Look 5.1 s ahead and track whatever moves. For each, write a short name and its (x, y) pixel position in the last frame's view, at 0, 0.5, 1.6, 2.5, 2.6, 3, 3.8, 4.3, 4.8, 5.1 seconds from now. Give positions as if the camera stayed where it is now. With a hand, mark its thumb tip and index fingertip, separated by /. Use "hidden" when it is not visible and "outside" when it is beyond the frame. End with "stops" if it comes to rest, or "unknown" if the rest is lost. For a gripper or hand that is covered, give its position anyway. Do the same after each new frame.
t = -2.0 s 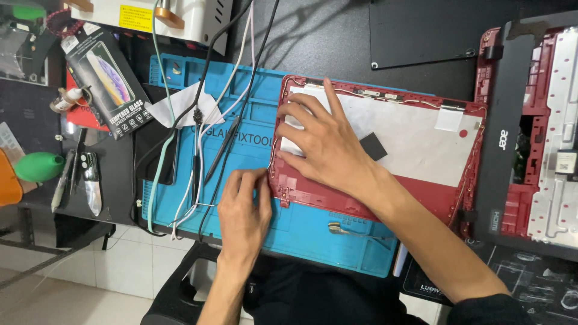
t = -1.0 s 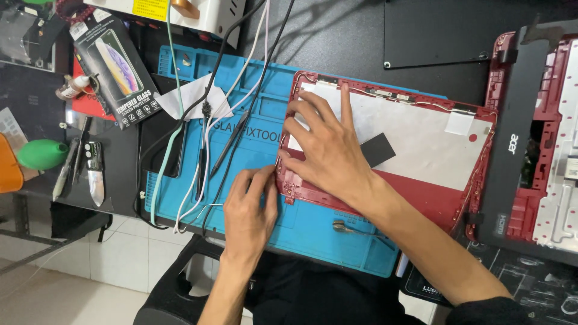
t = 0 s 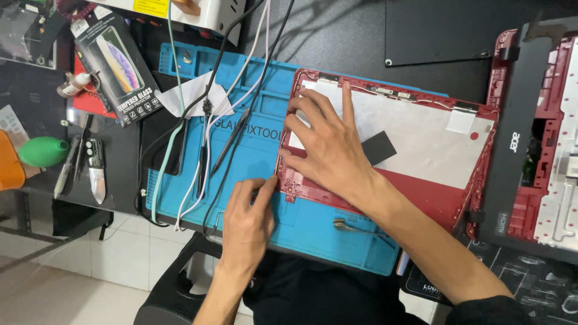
thin black-and-white antenna cable: (275, 173) (277, 173) (277, 170) (275, 172) (275, 175) (275, 173) (273, 180) (271, 188) (271, 182) (269, 180)
left hand: (266, 202)/(273, 175) (266, 208)/(275, 175) (276, 181)/(275, 169) (271, 195)/(274, 173) (271, 194)/(273, 175) (263, 205)/(273, 174) (267, 199)/(270, 181) (265, 204)/(267, 191) (267, 192)/(266, 181) (262, 183)/(261, 176)
right hand: (284, 155)/(289, 127) (283, 160)/(291, 127) (281, 164)/(290, 128) (280, 164)/(289, 129) (281, 165)/(288, 126) (281, 164)/(288, 126) (282, 164)/(289, 128) (280, 164)/(289, 128) (280, 172)/(289, 128) (279, 172)/(288, 126)

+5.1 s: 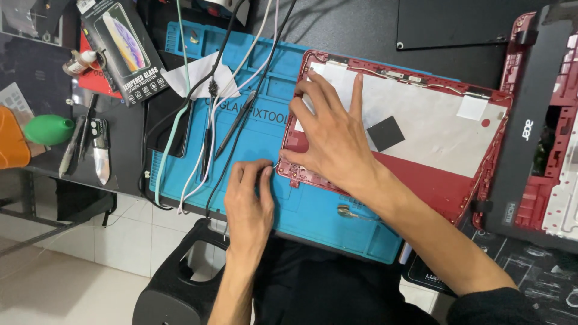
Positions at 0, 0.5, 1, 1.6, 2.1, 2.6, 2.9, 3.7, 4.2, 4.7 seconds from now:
left hand: (267, 169)/(266, 161) (267, 181)/(271, 164) (272, 177)/(272, 167) (271, 185)/(279, 166) (268, 191)/(275, 169) (273, 188)/(278, 168) (276, 183)/(277, 164) (267, 200)/(279, 165) (263, 194)/(274, 171) (261, 200)/(273, 170)

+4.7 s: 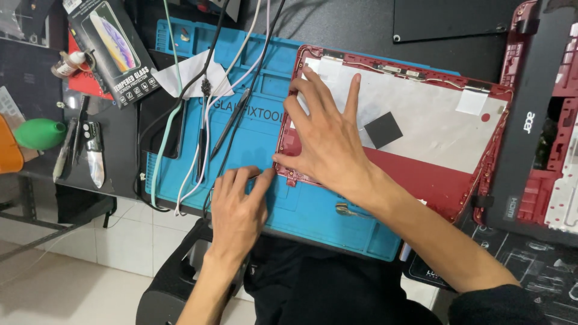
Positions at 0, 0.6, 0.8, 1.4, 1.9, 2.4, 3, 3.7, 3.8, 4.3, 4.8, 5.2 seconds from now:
thin black-and-white antenna cable: (274, 169) (276, 164) (276, 164) (274, 168) (276, 168) (279, 167) (280, 167) (278, 173) (277, 173) (290, 179) (293, 185) (294, 185)
left hand: (259, 198)/(270, 169) (260, 195)/(277, 164) (258, 196)/(277, 161) (265, 181)/(267, 169) (256, 199)/(273, 167) (265, 188)/(275, 164) (263, 194)/(280, 163) (269, 187)/(269, 173) (266, 195)/(272, 175) (288, 190)/(287, 177) (278, 197)/(285, 175) (278, 202)/(288, 177)
right hand: (276, 161)/(290, 107) (280, 159)/(290, 109) (280, 161)/(291, 108) (280, 166)/(290, 105) (280, 166)/(290, 110) (286, 170)/(290, 111) (283, 164)/(290, 111) (284, 168)/(291, 109) (284, 168)/(291, 109) (285, 170)/(291, 109) (285, 169)/(292, 110) (289, 168)/(293, 109)

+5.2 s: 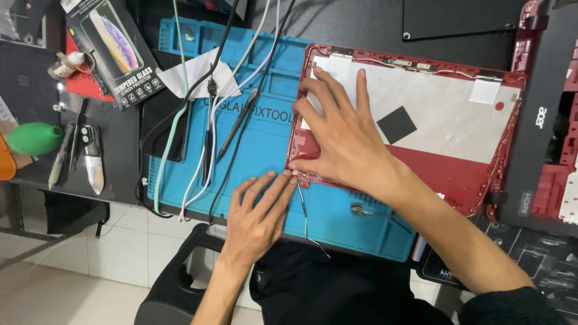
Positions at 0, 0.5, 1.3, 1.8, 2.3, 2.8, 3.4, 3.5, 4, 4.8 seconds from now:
thin black-and-white antenna cable: (299, 187) (296, 192) (305, 176) (307, 175) (302, 179) (297, 179) (298, 177) (298, 176) (303, 174) (308, 180)
left hand: (283, 204)/(293, 179) (284, 208)/(291, 182) (279, 202)/(284, 183) (283, 207)/(291, 183) (292, 213)/(289, 181) (275, 203)/(285, 177) (280, 200)/(289, 173) (280, 199)/(288, 172) (283, 204)/(290, 173) (277, 209)/(290, 170)
right hand: (295, 170)/(299, 110) (290, 212)/(305, 196) (312, 183)/(317, 181) (316, 176)/(323, 185) (303, 185)/(304, 172) (302, 184)/(303, 177) (303, 178)/(305, 174) (303, 177)/(305, 173) (306, 173)/(310, 171) (317, 192)/(319, 186)

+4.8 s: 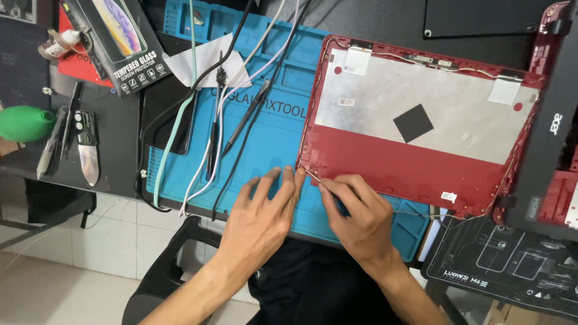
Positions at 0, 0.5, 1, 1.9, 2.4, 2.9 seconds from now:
left hand: (281, 207)/(297, 167) (283, 209)/(304, 166) (283, 209)/(303, 164) (283, 209)/(302, 166) (290, 203)/(304, 163) (317, 182)/(309, 165)
right hand: (323, 189)/(326, 183) (326, 191)/(327, 183) (326, 193)/(327, 186) (336, 211)/(322, 183) (323, 215)/(320, 189) (327, 215)/(323, 195)

